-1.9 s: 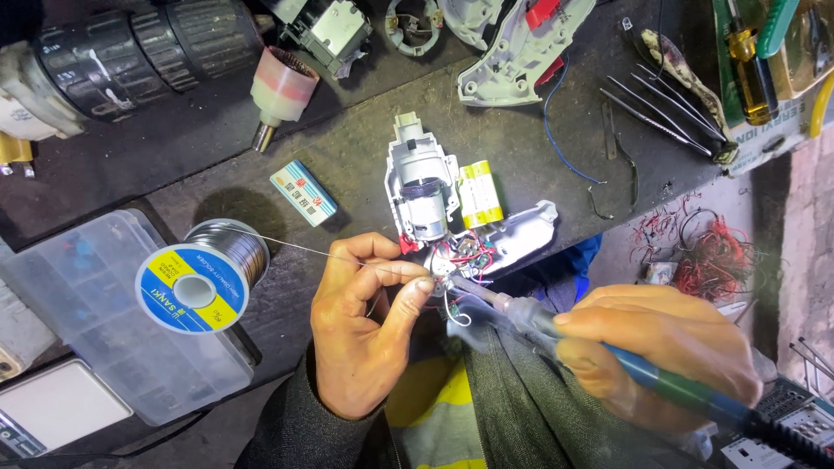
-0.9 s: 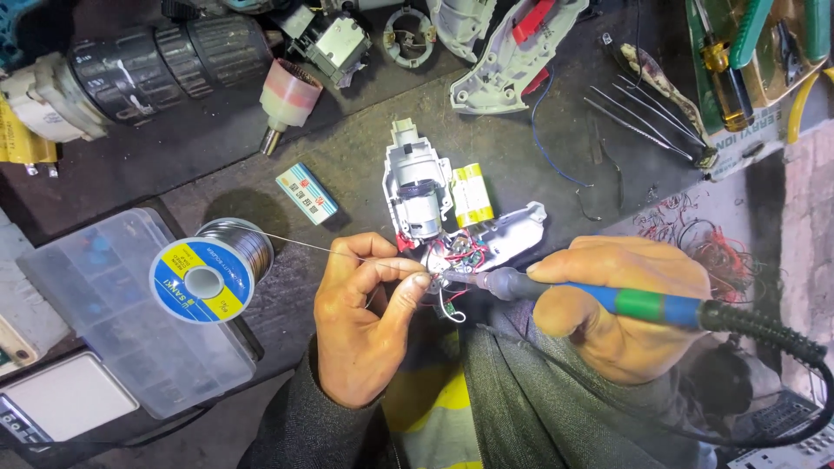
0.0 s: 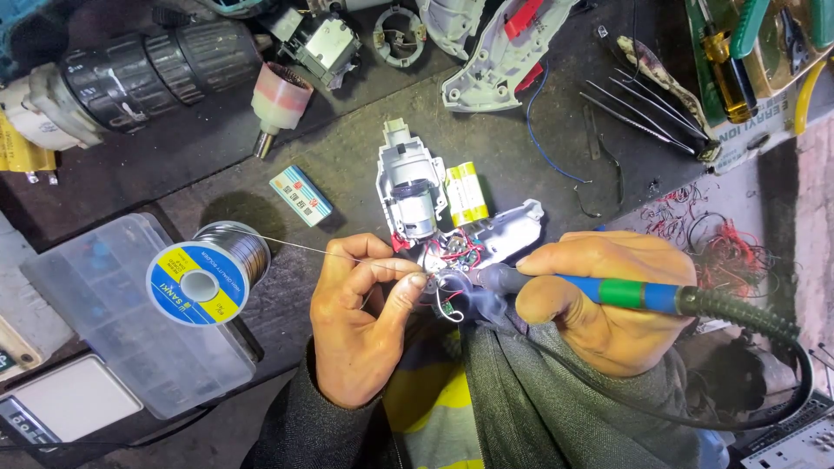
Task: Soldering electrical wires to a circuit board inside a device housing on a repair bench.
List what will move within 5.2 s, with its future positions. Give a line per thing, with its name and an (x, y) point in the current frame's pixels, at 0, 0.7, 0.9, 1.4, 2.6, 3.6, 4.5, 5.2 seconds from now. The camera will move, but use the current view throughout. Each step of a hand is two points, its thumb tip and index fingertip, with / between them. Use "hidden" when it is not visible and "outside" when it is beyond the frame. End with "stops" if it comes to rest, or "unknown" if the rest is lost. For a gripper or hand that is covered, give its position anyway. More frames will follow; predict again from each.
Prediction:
blue-handled soldering iron: (573, 287) (574, 301) (576, 299) (574, 299) (592, 339) (576, 324) stops
left hand: (417, 276)/(418, 274) (417, 276)/(418, 273) (417, 276)/(418, 272) (417, 276)/(418, 272) (401, 271)/(408, 269) stops
right hand: (531, 307)/(528, 264) (527, 325)/(530, 274) (533, 321)/(533, 273) (531, 323)/(531, 275) (590, 374)/(567, 307) (560, 353)/(544, 294) (550, 350)/(537, 289) (557, 350)/(543, 292)

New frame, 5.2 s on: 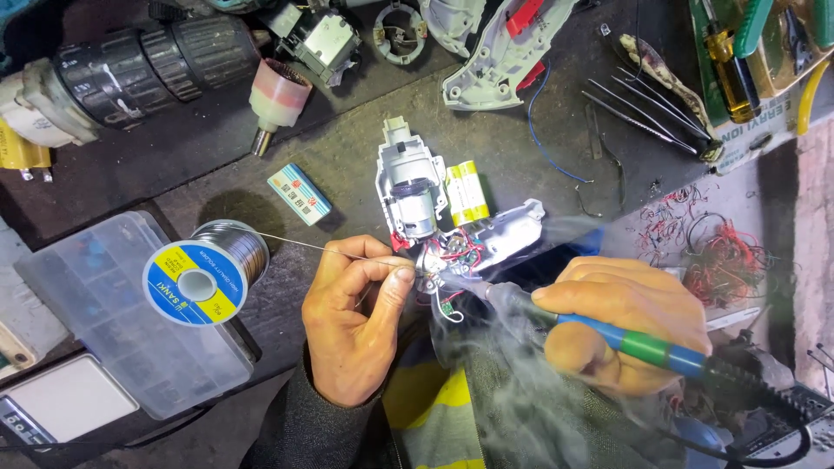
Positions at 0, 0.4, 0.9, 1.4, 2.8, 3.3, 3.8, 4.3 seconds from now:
blue-handled soldering iron: (576, 323) (572, 320) (573, 320) (576, 322) (609, 335) (590, 335) (582, 333) (578, 326)
left hand: (404, 269)/(411, 271) (406, 270)/(413, 272) (407, 270)/(413, 270) (407, 270)/(413, 271) (399, 295)/(385, 271) (425, 295)/(422, 279) (428, 290)/(431, 274) (420, 289)/(429, 275)
right hand: (560, 353)/(545, 294) (554, 353)/(540, 292) (555, 351)/(541, 292) (556, 354)/(542, 292) (616, 360)/(582, 303) (588, 369)/(562, 303) (572, 368)/(552, 302) (565, 359)/(547, 295)

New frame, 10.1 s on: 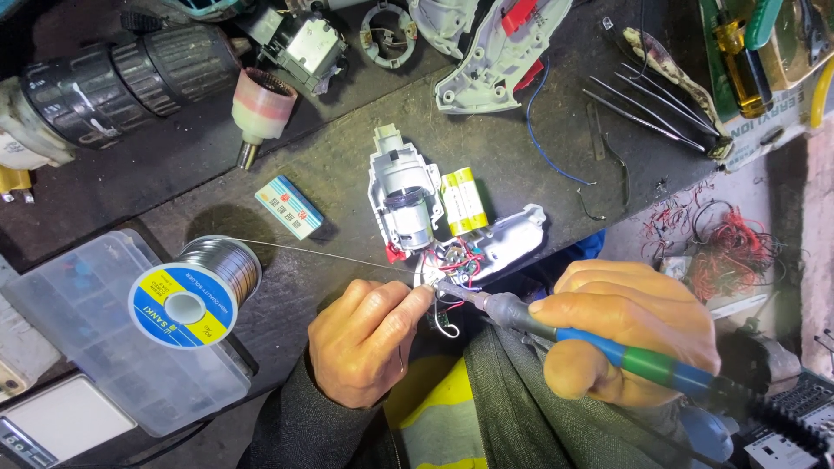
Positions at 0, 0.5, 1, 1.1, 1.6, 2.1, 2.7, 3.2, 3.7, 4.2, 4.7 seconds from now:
blue-handled soldering iron: (572, 339) (572, 288) (568, 284) (568, 282) (567, 285) (564, 288) (562, 289) (566, 288) (568, 289) (573, 297) (597, 303)
right hand: (559, 374)/(542, 304) (550, 301)/(535, 267) (544, 298)/(528, 262) (543, 295)/(527, 261) (540, 295)/(525, 266) (538, 313)/(525, 269) (533, 319)/(521, 271) (538, 319)/(524, 270) (538, 316)/(526, 270) (551, 315)/(534, 274) (591, 307)/(558, 275)

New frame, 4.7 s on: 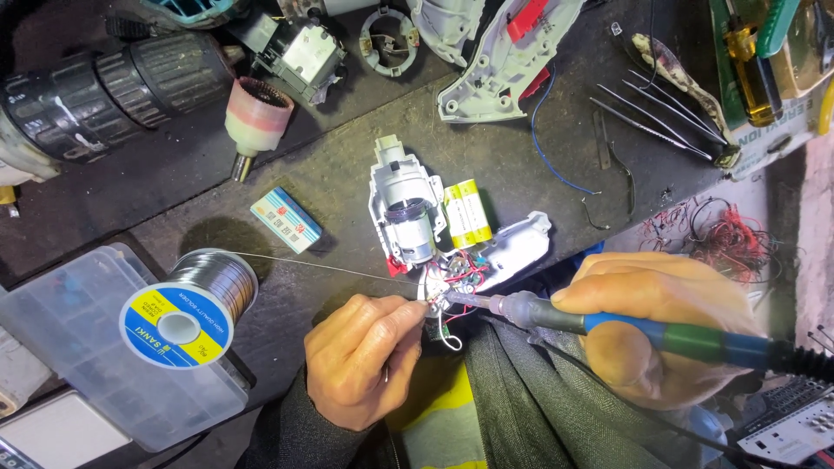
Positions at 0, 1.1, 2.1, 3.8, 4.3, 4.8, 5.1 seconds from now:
blue-handled soldering iron: (607, 326) (556, 411) (530, 412) (535, 418) (617, 376) (626, 302) (603, 270)
left hand: (413, 322)/(423, 306) (396, 320)/(408, 315) (391, 320)/(408, 312) (393, 317)/(413, 306) (389, 317)/(411, 308) (396, 316)/(408, 307) (382, 317)/(403, 303)
right hand: (602, 331)/(567, 294) (546, 450)/(549, 419) (512, 425)/(517, 426) (533, 436)/(541, 421) (657, 419)/(649, 393) (581, 338)/(634, 327) (517, 295)/(603, 302)

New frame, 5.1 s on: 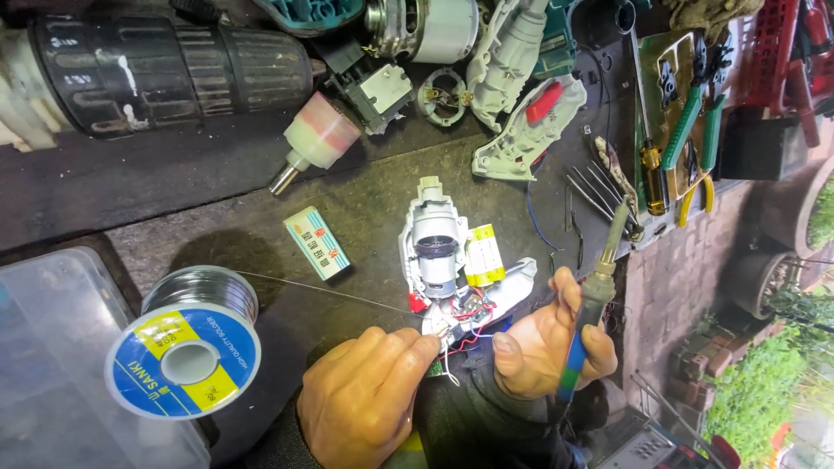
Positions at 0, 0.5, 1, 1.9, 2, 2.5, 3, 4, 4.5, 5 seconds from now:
blue-handled soldering iron: (588, 313) (565, 296) (561, 295) (559, 296) (556, 298) (557, 295) (558, 284) stops
left hand: (419, 350)/(433, 337) (421, 336)/(427, 330) (423, 334)/(430, 324) (439, 327)/(440, 316) (440, 324)/(441, 316) (440, 321)/(438, 318) (455, 329)/(444, 323) (443, 345)/(455, 326) (441, 348)/(455, 333) (459, 346)/(460, 337)
right hand: (507, 333)/(591, 339) (472, 320)/(561, 316) (471, 322)/(533, 319) (468, 332)/(549, 326) (468, 333)/(547, 325) (467, 335)/(550, 320) (466, 333)/(548, 307) (485, 335)/(559, 314) stops

